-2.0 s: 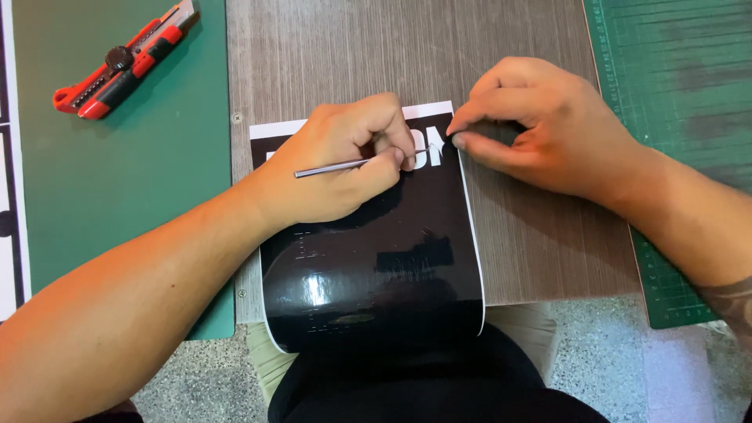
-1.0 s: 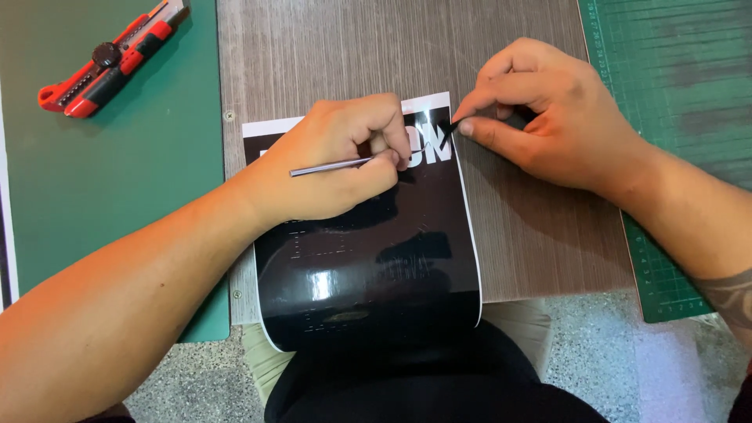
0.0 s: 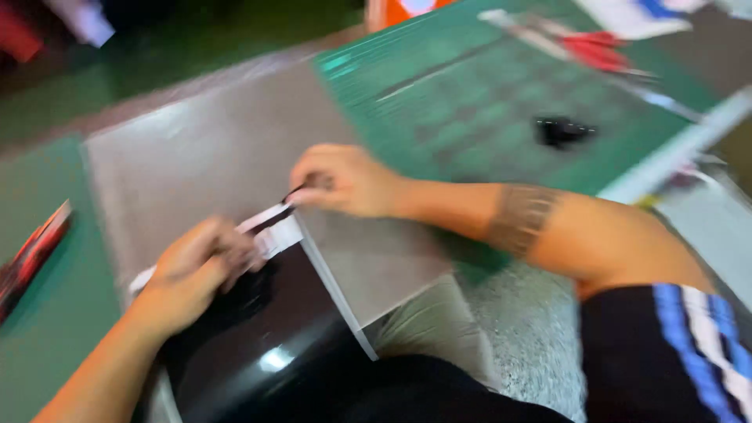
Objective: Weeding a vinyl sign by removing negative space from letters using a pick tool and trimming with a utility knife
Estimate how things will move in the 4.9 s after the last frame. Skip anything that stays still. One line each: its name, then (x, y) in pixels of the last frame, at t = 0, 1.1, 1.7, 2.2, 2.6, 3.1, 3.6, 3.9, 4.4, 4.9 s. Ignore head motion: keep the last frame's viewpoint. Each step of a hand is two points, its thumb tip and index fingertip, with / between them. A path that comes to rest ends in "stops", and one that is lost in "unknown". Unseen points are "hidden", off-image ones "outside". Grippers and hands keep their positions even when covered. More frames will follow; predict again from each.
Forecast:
black vinyl ATENCION sheet: (256, 317) (256, 317) (269, 325) (277, 331) (289, 304) (289, 289) (286, 287) (302, 290) (287, 329) (276, 333)
metal weeding pick: (202, 266) (203, 272) (184, 271) outside outside outside outside outside outside outside
left hand: (237, 251)/(244, 257) (244, 256)/(260, 249) (224, 240)/(240, 226) outside outside/(128, 388) outside (168, 374)/outside outside outside (276, 413)/(244, 390)
right hand: (294, 197)/(300, 189) (570, 105)/(575, 95) (368, 390)/(368, 387) (388, 355)/(398, 370) (391, 337)/(398, 349) (373, 336)/(359, 334) (324, 407)/(308, 408) (371, 347)/(397, 363) (388, 356)/(395, 354) (345, 344)/(312, 300)

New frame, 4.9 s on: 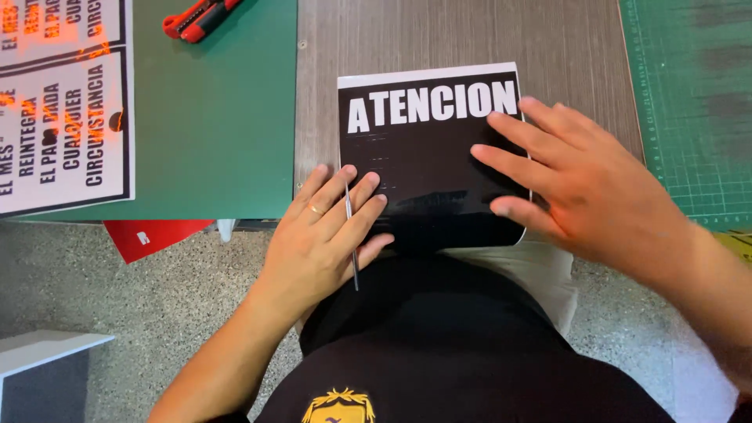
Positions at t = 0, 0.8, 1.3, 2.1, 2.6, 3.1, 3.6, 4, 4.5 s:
black vinyl ATENCION sheet: (432, 165) (431, 154) (448, 145) (436, 130) stops
metal weeding pick: (351, 231) (229, 97) stops
red and black utility knife: (209, 12) (209, 12) (300, 65) (439, 147) (443, 146) (444, 147) (438, 148) (409, 145) (371, 161)
left hand: (392, 237)/(381, 200) (186, 64)/(179, 44) (240, 1)/(217, 8) (412, 159)/(445, 150) (422, 163)/(450, 148) (418, 160)/(454, 145) (395, 154)/(450, 146) (370, 144)/(424, 138) (320, 165)/(388, 147)
right hand: (494, 211)/(480, 152) (492, 160)/(479, 83) (509, 181)/(504, 76) (499, 199)/(489, 83) (494, 202)/(490, 84) (494, 202)/(489, 83) (492, 198)/(485, 85) (492, 206)/(480, 87) (491, 192)/(484, 94)

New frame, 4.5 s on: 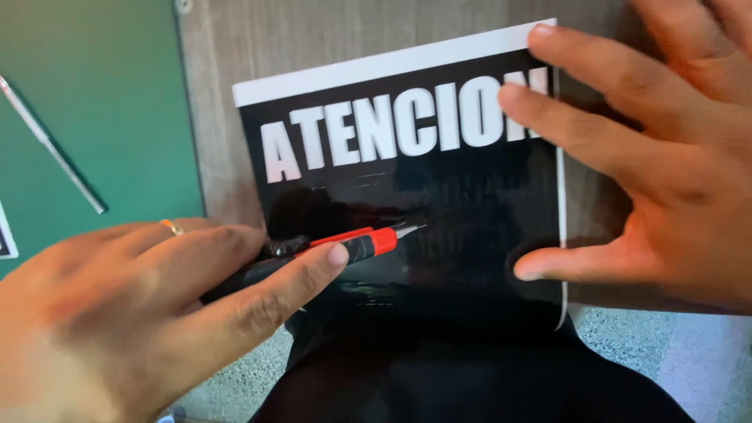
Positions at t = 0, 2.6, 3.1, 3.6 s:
red and black utility knife: (308, 258) (178, 272) (267, 279) (391, 290)
left hand: (226, 278)/(332, 241) (158, 290)/(212, 262) unknown

